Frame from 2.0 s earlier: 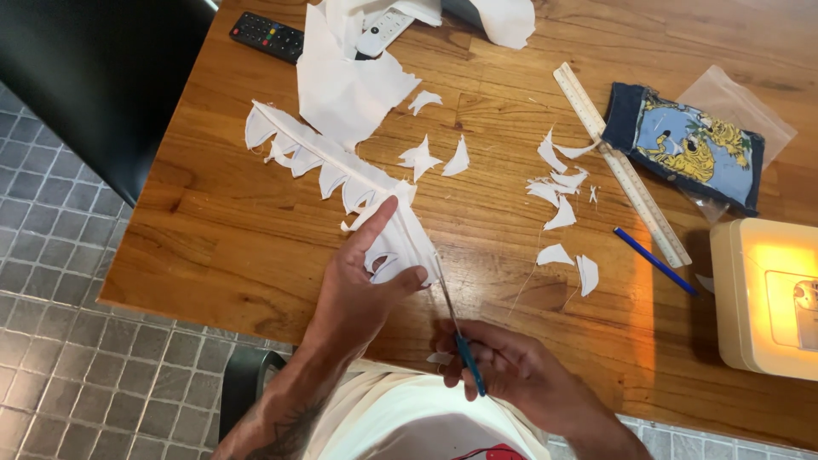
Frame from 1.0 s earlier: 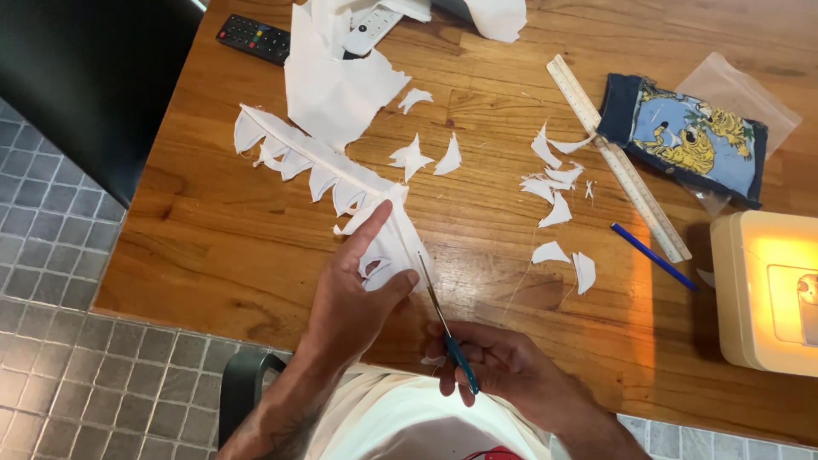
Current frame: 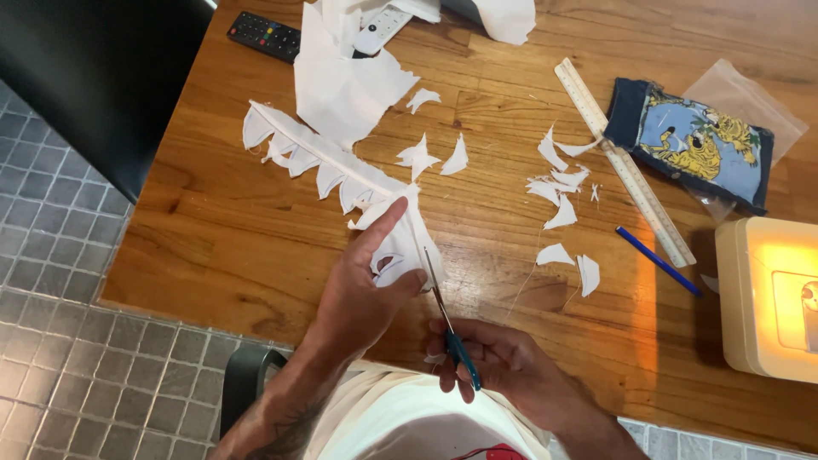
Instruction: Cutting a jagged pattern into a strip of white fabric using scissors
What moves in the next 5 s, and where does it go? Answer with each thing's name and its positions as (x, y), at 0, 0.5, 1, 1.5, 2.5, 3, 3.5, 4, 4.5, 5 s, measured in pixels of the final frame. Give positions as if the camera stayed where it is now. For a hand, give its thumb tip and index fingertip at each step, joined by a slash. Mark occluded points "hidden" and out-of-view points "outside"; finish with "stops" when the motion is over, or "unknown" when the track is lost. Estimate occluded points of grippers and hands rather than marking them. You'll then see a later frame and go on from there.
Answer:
jagged white fabric strip: (363, 183) (357, 182) (356, 183) (357, 182) (356, 185) (345, 178) (367, 172) (388, 174) (385, 184) (381, 169)
blue-handled scissors: (450, 327) (444, 330) (444, 328) (451, 328) (444, 325) (523, 263) (481, 170) (486, 183) (472, 203) (475, 205)
left hand: (420, 273)/(408, 202) (411, 273)/(408, 197) (418, 287)/(412, 200) (417, 286)/(413, 200) (423, 277)/(405, 200) (423, 270)/(394, 181) (431, 285)/(401, 191) (400, 270)/(391, 192) (404, 208)/(377, 150) (414, 253)/(410, 173)
right hand: (474, 366)/(432, 325) (465, 368)/(425, 329) (468, 369)/(424, 328) (474, 368)/(430, 325) (450, 363)/(426, 325) (503, 297)/(480, 251) (414, 201)/(422, 199) (430, 203)/(434, 200) (417, 226)/(423, 212) (431, 203)/(429, 206)

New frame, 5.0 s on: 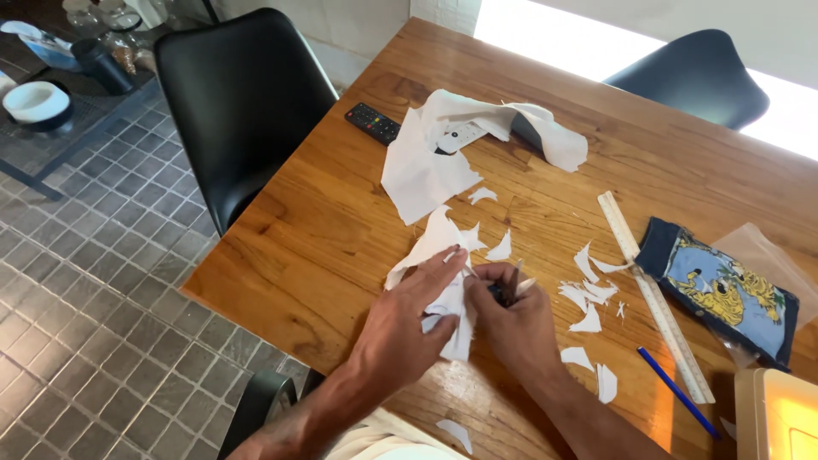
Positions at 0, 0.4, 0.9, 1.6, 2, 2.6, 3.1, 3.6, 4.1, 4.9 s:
jagged white fabric strip: (438, 243) (455, 266) (471, 298) (467, 285) (507, 288) (505, 299) (465, 282) (437, 246) (412, 254) (402, 252)
blue-handled scissors: (509, 293) (523, 286) (543, 273) (502, 289) (571, 264) (604, 251) (596, 258) (594, 256) (555, 281) (565, 251)
left hand: (449, 319)/(463, 251) (448, 349)/(474, 278) (445, 359)/(465, 341) (431, 363)/(456, 281) (427, 382)/(459, 292) (485, 326)/(481, 269) (441, 298)/(438, 286) (409, 231)/(386, 214) (473, 261)/(473, 256) (449, 260)/(442, 246)
right hand: (471, 282)/(469, 284) (480, 276)/(483, 274) (498, 264)/(499, 251) (446, 321)/(457, 316) (521, 243)/(512, 237) (526, 264)/(490, 251) (537, 243)/(521, 234) (521, 250)/(525, 245) (491, 268)/(494, 273) (544, 249)/(532, 241)

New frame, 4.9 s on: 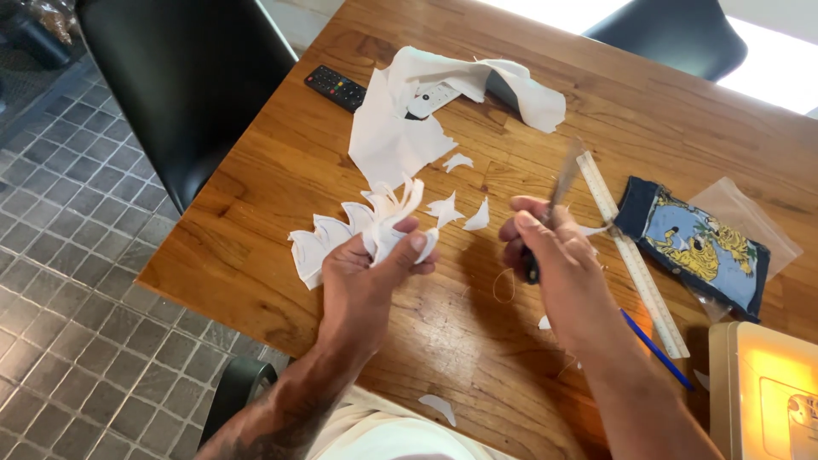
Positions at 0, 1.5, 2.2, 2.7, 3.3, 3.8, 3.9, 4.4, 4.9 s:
jagged white fabric strip: (374, 231) (351, 223) (373, 229) (386, 238) (386, 225) (388, 222) (386, 224) (389, 227) (388, 240)
blue-handled scissors: (547, 220) (450, 274) (484, 269) (502, 289) stops
left hand: (425, 237)/(417, 222) (386, 222)/(381, 213) (432, 247)/(421, 221) (454, 278)/(445, 254) (458, 275)/(450, 247) (455, 269)/(453, 244) (453, 269)/(452, 244) (458, 278)/(453, 248) (458, 298)/(449, 271)
right hand: (524, 219)/(512, 211) (461, 322)/(425, 278) (521, 299)/(513, 306) (474, 263)/(474, 273) (493, 241)/(499, 261) (482, 244)/(485, 256) (491, 242)/(492, 253) (487, 245)/(488, 258) (468, 294)/(445, 283)

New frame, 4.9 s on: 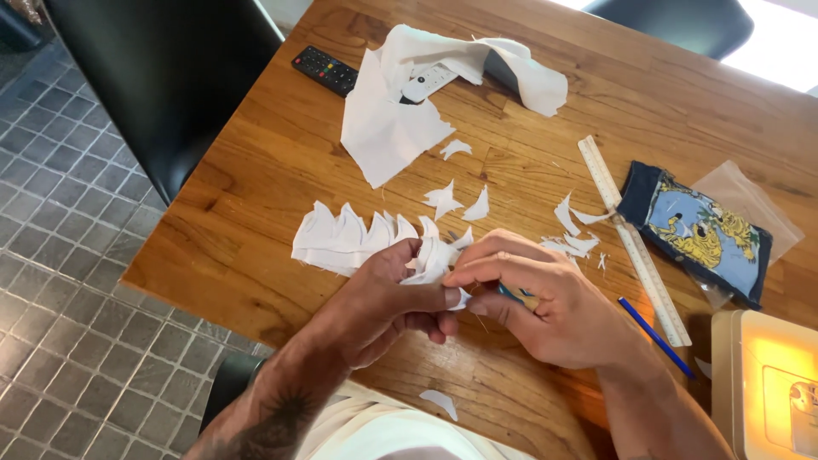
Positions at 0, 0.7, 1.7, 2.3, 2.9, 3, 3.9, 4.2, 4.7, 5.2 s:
jagged white fabric strip: (383, 239) (509, 222) (543, 239) (533, 244) (475, 278) (475, 276) (478, 268) (496, 256) (499, 252) (496, 248)
left hand: (458, 299)/(448, 269) (580, 240)/(562, 226) (636, 185)/(600, 211) (628, 172)/(611, 190) (639, 168)/(629, 182) (644, 159)/(632, 176) (623, 185)/(624, 176) (621, 174)/(627, 173) (620, 170)/(623, 178) (603, 158)/(608, 161)
right hand: (469, 297)/(445, 285) (582, 227)/(580, 220) (646, 205)/(650, 211) (633, 199)/(658, 200) (636, 185)/(670, 179) (639, 182)/(659, 173) (633, 194)/(645, 184) (634, 189)/(638, 187) (626, 192)/(635, 187) (639, 190)/(644, 191)

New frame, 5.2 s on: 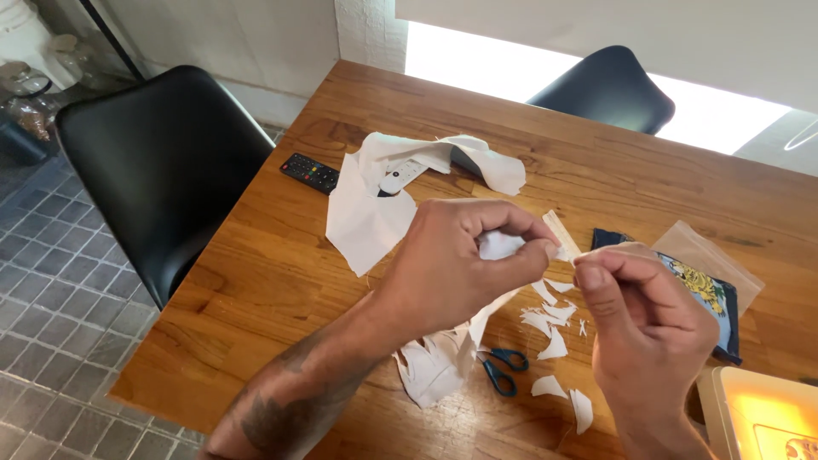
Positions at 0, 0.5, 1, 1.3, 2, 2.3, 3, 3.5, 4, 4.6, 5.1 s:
jagged white fabric strip: (468, 335) (470, 342) (473, 347) (472, 347) (468, 350) (467, 351) (469, 351) (470, 351) (469, 356) (468, 354) (506, 324)
left hand: (547, 248)/(553, 249) (544, 252)/(548, 256) (549, 258)/(552, 263) (547, 255)/(550, 258) (549, 261)/(551, 264) (544, 257)/(548, 263) (547, 262)/(553, 270) (550, 263)/(556, 271) (554, 273)/(560, 276) (558, 261)/(562, 266) (568, 277)/(571, 195)
right hand: (589, 267)/(594, 267) (586, 261)/(581, 268) (581, 261)/(575, 274) (573, 266)/(574, 265) (573, 268)/(574, 271) (591, 264)/(586, 272) (581, 269)/(578, 276) (577, 269)/(579, 276) (598, 266)/(593, 281) (583, 273)/(587, 253) (582, 265)/(580, 270)

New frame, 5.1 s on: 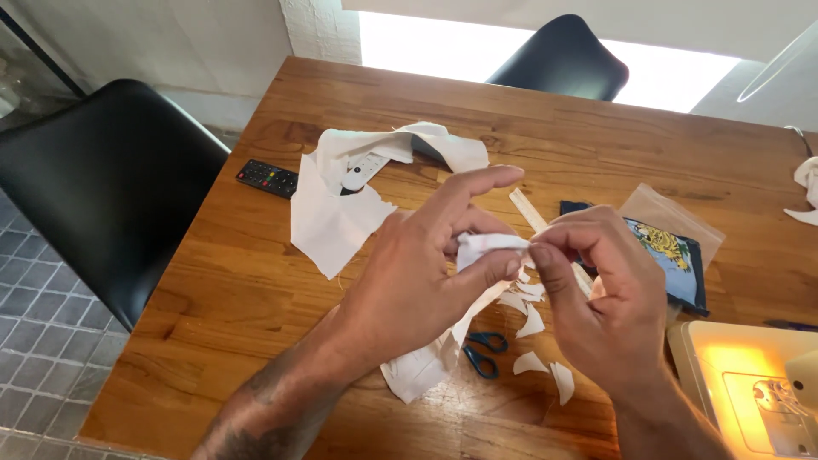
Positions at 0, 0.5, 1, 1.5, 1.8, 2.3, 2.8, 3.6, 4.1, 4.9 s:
jagged white fabric strip: (470, 313) (475, 285) (474, 305) (474, 308) (473, 308) (470, 304) (473, 302) (479, 280) (474, 272) (470, 269)
left hand: (523, 259)/(519, 175) (502, 231)/(490, 221) (525, 264)/(521, 262) (527, 266)/(520, 275) (525, 267)/(518, 271) (516, 258)/(513, 257) (515, 259)/(508, 262) (524, 278)/(506, 238) (518, 277)/(506, 232) (518, 269)/(505, 213)
right hand: (539, 244)/(539, 249) (589, 226)/(586, 234) (561, 244)/(556, 243) (538, 255)/(536, 248) (543, 254)/(539, 240) (545, 250)/(542, 254) (556, 240)/(554, 250) (545, 249)/(546, 267) (565, 238)/(550, 237) (532, 255)/(532, 246)

